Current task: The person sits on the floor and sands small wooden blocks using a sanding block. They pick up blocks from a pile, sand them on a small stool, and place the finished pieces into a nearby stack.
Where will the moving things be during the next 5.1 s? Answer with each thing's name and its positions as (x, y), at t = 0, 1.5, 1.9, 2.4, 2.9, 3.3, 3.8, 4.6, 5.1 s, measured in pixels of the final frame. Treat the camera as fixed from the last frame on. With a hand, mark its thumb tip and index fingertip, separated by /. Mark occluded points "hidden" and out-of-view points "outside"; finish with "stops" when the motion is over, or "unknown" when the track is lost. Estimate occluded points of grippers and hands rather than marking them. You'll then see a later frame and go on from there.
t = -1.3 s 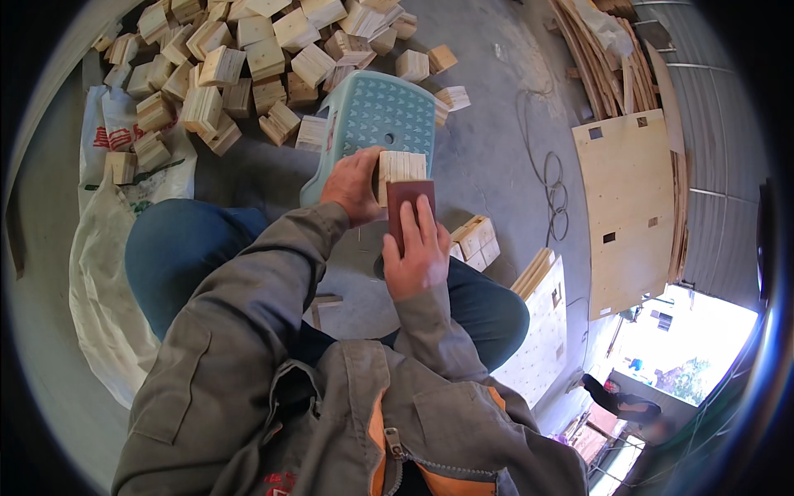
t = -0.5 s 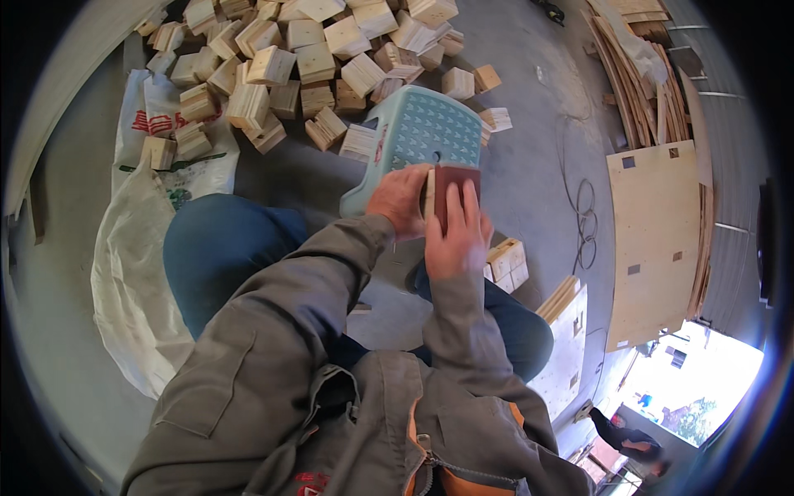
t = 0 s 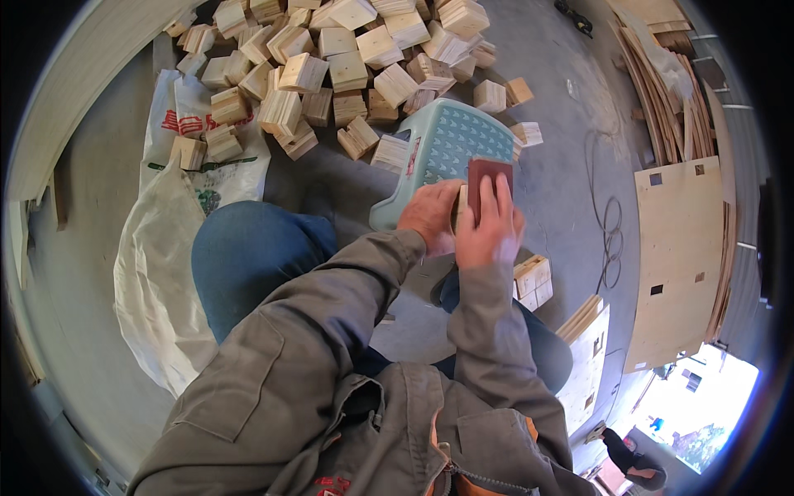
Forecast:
dark red sanding block: (490, 191) (486, 258) (487, 176) (485, 248) (502, 173) (497, 235) (507, 199) (489, 239) (499, 186)
right hand: (468, 211)/(483, 180) (464, 278)/(482, 248) (467, 196)/(482, 166) (463, 270)/(483, 239) (482, 195)/(497, 165) (474, 259)/(495, 227) (486, 220)/(505, 188) (466, 263)/(486, 231) (479, 209)/(495, 177)

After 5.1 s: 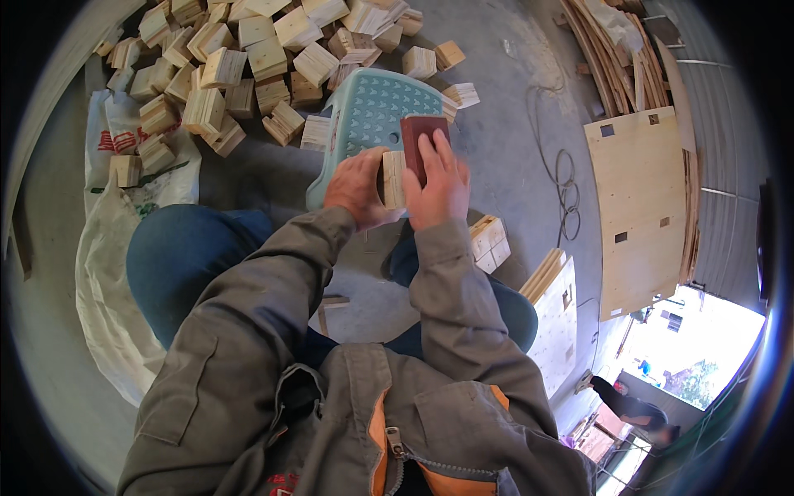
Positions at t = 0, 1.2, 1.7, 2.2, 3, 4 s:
dark red sanding block: (427, 148) (420, 216) (432, 137) (514, 184) (508, 192) (500, 198)
left hand: (398, 206)/(388, 149) (403, 204)/(389, 150) (396, 206)/(386, 150) (396, 208)/(388, 148) (388, 203)/(371, 139) (371, 195)/(369, 125)
right hand: (409, 175)/(421, 140) (400, 249)/(415, 212) (417, 160)/(432, 127) (503, 197)/(522, 174) (497, 209)/(519, 186) (488, 216)/(510, 193)

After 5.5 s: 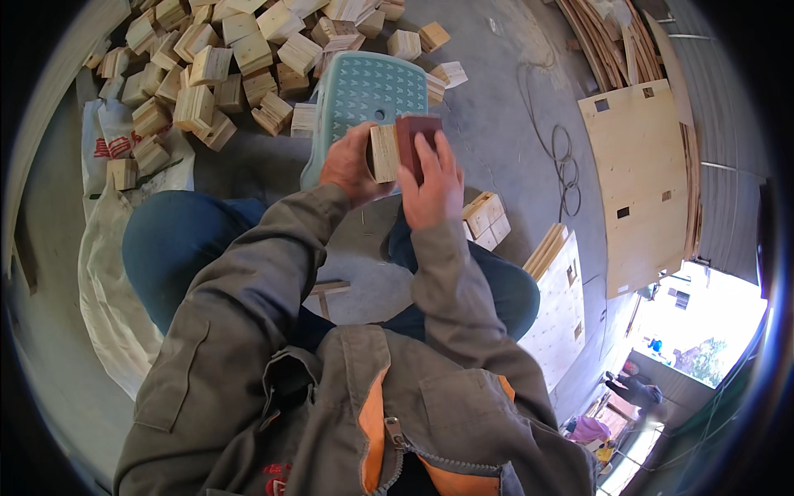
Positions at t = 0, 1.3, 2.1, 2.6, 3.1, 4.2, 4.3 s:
dark red sanding block: (419, 148) (409, 204) (414, 203) (397, 105) (414, 204) (410, 196) (409, 193)
right hand: (401, 173)/(418, 137) (389, 233)/(401, 199) (395, 231)/(406, 197) (381, 133)/(392, 100) (394, 232)/(409, 195) (390, 228)/(403, 190) (391, 226)/(403, 188)

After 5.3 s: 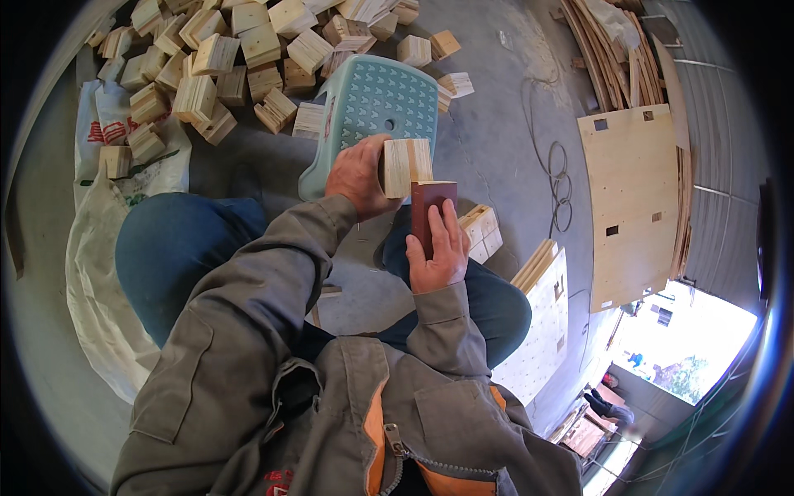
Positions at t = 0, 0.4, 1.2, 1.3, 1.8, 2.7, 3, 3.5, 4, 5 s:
dark red sanding block: (434, 216) (437, 128) (445, 197) (441, 168) (440, 145) (433, 113) (427, 182) (417, 154) (421, 161) (427, 124)
right hand: (412, 241)/(433, 207) (420, 149)/(437, 117) (424, 220)/(441, 187) (422, 192)/(436, 158) (418, 169)/(436, 138) (414, 136)/(430, 106) (404, 210)/(423, 174) (397, 182)/(411, 146) (401, 190)/(417, 153) (404, 150)/(421, 117)

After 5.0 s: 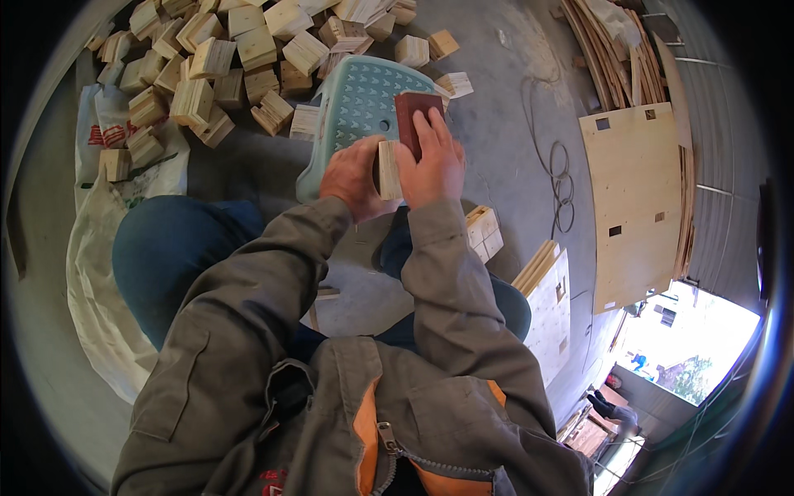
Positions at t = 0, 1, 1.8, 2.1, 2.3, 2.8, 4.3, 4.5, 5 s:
layered wooden block: (396, 170) (398, 168) (398, 164) (388, 161) (385, 159) (394, 156) (386, 153) (389, 156) (393, 158)
dark red sanding block: (421, 123) (420, 111) (521, 166) (521, 159) (523, 165) (527, 174) (495, 177) (476, 181) (418, 182)
left hand: (394, 195)/(382, 137) (395, 197)/(383, 137) (385, 202)/(377, 131) (380, 201)/(366, 123) (372, 193)/(359, 120) (372, 185)/(386, 125) (374, 185)/(371, 120) (379, 189)/(370, 122) (390, 189)/(379, 131)
right hand: (398, 150)/(414, 116) (405, 139)/(422, 106) (506, 178)/(533, 158) (507, 175)/(533, 155) (508, 179)/(533, 159) (514, 190)/(534, 169) (483, 197)/(504, 170) (459, 209)/(485, 177) (399, 214)/(413, 185)

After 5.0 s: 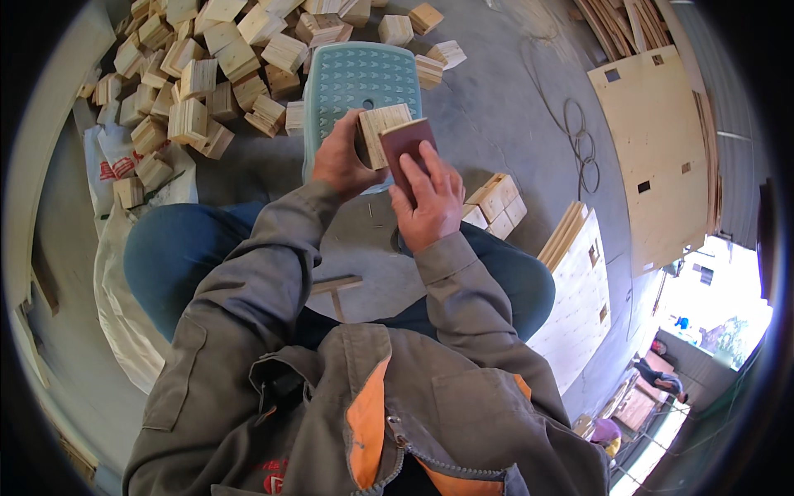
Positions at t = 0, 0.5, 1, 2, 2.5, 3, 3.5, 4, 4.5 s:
dark red sanding block: (409, 154) (425, 119) (413, 177) (406, 191) (400, 77) (422, 185) (419, 77) (441, 165) (423, 127)
right hand: (396, 189)/(404, 157) (409, 149)/(428, 112) (397, 211)/(405, 175) (387, 220)/(395, 186) (386, 103)/(398, 73) (403, 213)/(415, 178) (405, 102)/(414, 70) (425, 187)/(444, 154) (407, 150)/(415, 116)

